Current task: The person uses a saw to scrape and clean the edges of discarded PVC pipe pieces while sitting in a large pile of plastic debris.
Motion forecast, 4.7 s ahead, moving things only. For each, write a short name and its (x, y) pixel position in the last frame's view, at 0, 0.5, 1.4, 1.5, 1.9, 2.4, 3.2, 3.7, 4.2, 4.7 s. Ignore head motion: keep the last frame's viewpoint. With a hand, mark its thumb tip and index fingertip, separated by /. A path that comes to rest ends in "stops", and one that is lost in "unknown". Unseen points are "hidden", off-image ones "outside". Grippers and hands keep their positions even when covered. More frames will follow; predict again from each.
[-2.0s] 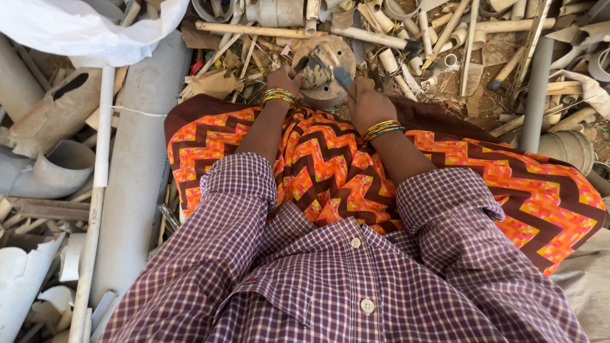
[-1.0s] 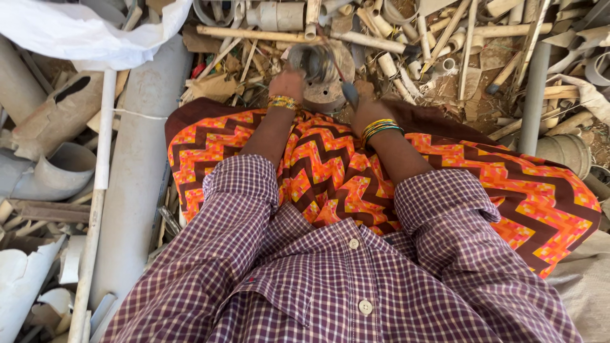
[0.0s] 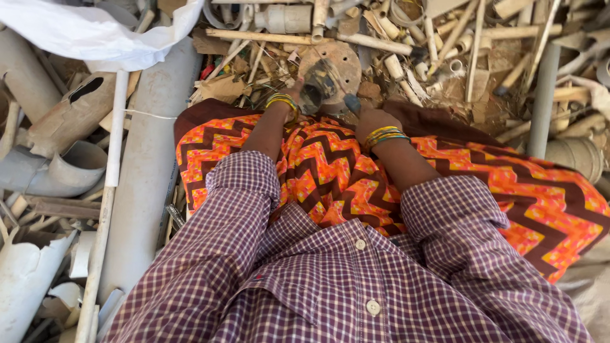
red-bladed saw with blue-grey handle: (342, 88) (344, 93) (369, 73) (368, 68) (354, 80) (361, 74) (360, 51) (350, 67) (353, 89) (351, 74)
dirty grey PVC pipe fitting: (316, 87) (323, 96) hidden hidden hidden hidden hidden (332, 63) hidden hidden
left hand: (301, 75)/(294, 94) (295, 65)/(282, 71) (324, 73)/(315, 69) (325, 72)/(316, 68) (324, 71)/(319, 67) (323, 65)/(321, 62) (322, 63)/(313, 58) (320, 70)/(308, 63) (303, 78)/(287, 70) (299, 76)/(278, 68)
right hand: (365, 124)/(366, 119) (361, 130)/(375, 113) (361, 102)/(378, 88) (359, 105)/(374, 92) (371, 115)/(385, 111) (367, 112)/(382, 105) (361, 114)/(378, 104) (361, 115)/(377, 112) (361, 114)/(378, 111) (364, 110)/(376, 106)

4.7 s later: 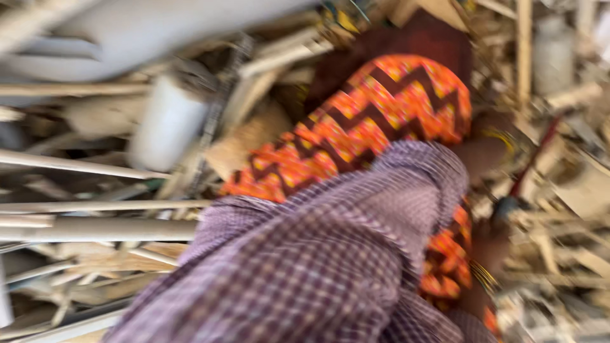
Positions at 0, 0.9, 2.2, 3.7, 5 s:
red-bladed saw with blue-grey handle: (518, 186) (562, 183) (510, 189) (581, 203) (558, 197)
left hand: (504, 137)/(503, 107) (506, 142)/(498, 111) (505, 151)/(494, 111) (518, 153)/(496, 107) (507, 157)/(508, 106)
right hand: (484, 214)/(493, 223) (495, 214)/(504, 220) (477, 219)/(487, 227) (541, 228)/(542, 232) (517, 225)/(518, 230)

